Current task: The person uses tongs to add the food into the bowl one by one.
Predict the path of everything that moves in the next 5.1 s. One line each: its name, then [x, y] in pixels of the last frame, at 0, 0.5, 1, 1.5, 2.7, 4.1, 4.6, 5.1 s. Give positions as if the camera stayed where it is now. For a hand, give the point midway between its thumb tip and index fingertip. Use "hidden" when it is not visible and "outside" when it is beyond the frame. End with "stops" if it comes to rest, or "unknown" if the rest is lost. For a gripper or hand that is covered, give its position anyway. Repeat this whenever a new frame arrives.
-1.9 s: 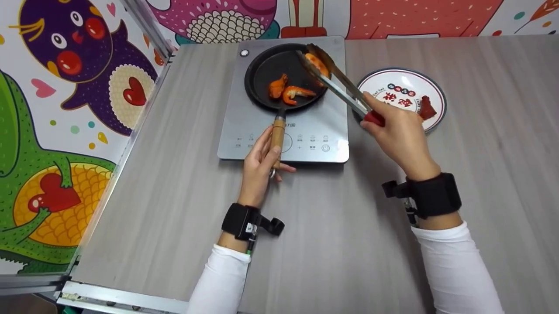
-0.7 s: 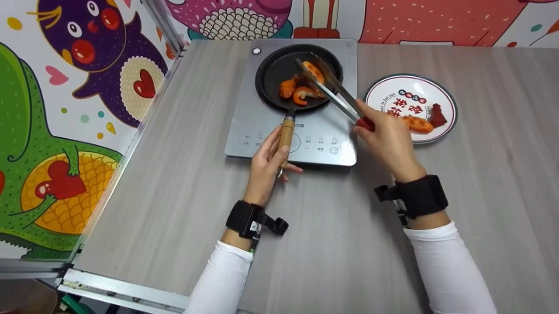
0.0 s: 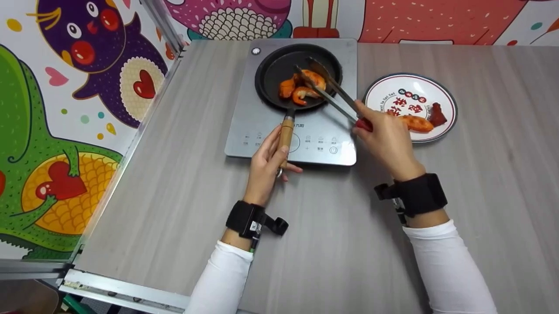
metal tongs with red handles: [339, 99] [338, 99] [341, 96] [354, 100] [421, 132] [441, 146] [441, 144] [440, 140]
broad orange chicken wing: [417, 124] [417, 124] [417, 124] [417, 124] [417, 124] [417, 124] [420, 115] [422, 111]
right hand: [354, 119] [354, 119] [359, 117] [374, 126] [441, 161] [458, 172] stops

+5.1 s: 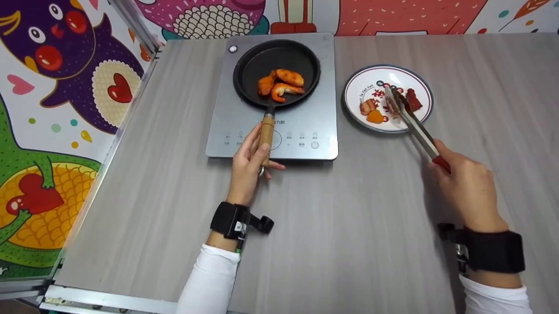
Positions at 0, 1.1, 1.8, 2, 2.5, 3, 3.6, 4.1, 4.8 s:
metal tongs with red handles: [418, 129] [415, 130] [410, 115] [400, 111] [380, 102] [350, 91] [332, 88] [327, 88] [322, 83]
broad orange chicken wing: [397, 101] [394, 102] [387, 87] [376, 82] [355, 78] [325, 66] [306, 65] [304, 66] [300, 63]
right hand: [433, 156] [430, 157] [426, 144] [416, 138] [396, 130] [366, 119] [347, 115] [344, 114] [338, 105]

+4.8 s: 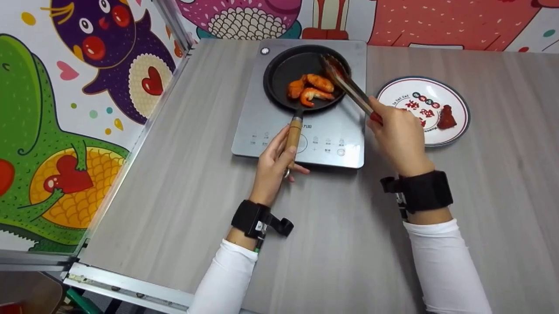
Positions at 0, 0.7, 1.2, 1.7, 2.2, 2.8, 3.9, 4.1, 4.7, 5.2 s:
metal tongs with red handles: [354, 91] [352, 89] [353, 89] [350, 89] [350, 86] [350, 86] [397, 108] [410, 109] [446, 111] [470, 124]
right hand: [368, 114] [366, 111] [367, 110] [366, 110] [366, 109] [365, 109] [412, 134] [426, 135] [465, 137] [488, 152]

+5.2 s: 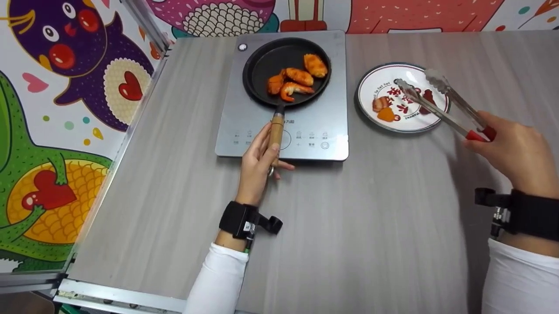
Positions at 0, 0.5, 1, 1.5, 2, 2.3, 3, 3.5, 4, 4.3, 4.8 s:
metal tongs with red handles: [450, 108] [461, 123] [462, 122] [459, 120] [456, 106] [448, 92] [433, 85] [417, 85] [403, 82] [385, 79] [347, 71]
dark red meat piece: [427, 101] [427, 101] [426, 99] [424, 97] [423, 81] [417, 62] [402, 52] [384, 51] [370, 48] [351, 47] [319, 41]
right hand: [469, 135] [483, 144] [486, 144] [482, 141] [481, 130] [473, 120] [456, 115] [439, 114] [427, 111] [407, 108] [367, 98]

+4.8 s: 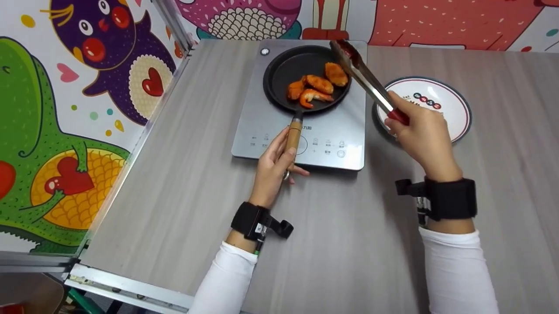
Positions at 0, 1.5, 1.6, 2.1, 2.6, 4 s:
metal tongs with red handles: [369, 82] [339, 84] [340, 84] [344, 83] [347, 85] [370, 101]
dark red meat piece: [344, 51] [316, 63] [315, 63] stops
right hand: [387, 110] [355, 107] [356, 108] [361, 107] [363, 110] [392, 131]

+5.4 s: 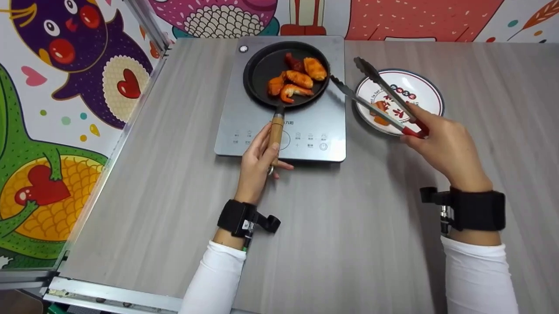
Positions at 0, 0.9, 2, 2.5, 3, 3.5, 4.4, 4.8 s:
metal tongs with red handles: [384, 101] [416, 125] [416, 116] [414, 113] [419, 103] [407, 91] [332, 90] [313, 82]
striped pork belly piece: [380, 107] [380, 107] [385, 92] [384, 88] [389, 76] [376, 55] [301, 59] [282, 52]
right hand: [404, 124] [434, 144] [437, 141] [435, 137] [437, 128] [426, 117] [352, 114] [331, 106]

